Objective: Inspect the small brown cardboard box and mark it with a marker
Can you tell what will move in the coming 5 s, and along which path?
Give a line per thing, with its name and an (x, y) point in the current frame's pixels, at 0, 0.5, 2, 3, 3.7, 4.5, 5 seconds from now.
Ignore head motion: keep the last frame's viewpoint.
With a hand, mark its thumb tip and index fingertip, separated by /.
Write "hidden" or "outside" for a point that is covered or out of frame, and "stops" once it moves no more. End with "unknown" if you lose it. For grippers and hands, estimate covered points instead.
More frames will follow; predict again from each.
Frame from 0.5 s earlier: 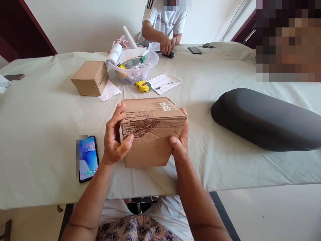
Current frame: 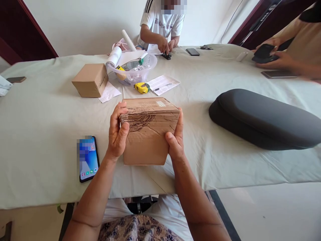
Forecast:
black marker: hidden hidden hidden (169, 147) (176, 150) (197, 160) (176, 167)
left hand: (128, 125)/(128, 111) (128, 121)/(131, 111) (132, 139)/(121, 118) (139, 154)/(120, 135) stops
right hand: (166, 133)/(173, 108) (166, 132)/(171, 108) (166, 130)/(170, 106) (162, 121)/(161, 115) unknown

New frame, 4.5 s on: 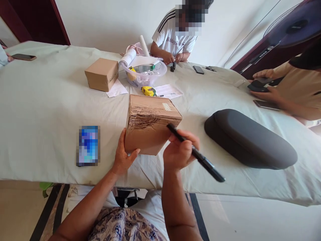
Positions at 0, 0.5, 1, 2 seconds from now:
black marker: (196, 153) (178, 157) (158, 146) (162, 144)
left hand: (138, 148)/(124, 130) (138, 148)/(123, 130) (137, 148)/(123, 129) (132, 145)/(120, 129)
right hand: (188, 142)/(179, 132) (163, 137)/(163, 133) (147, 131)/(146, 127) (168, 126)/(162, 122)

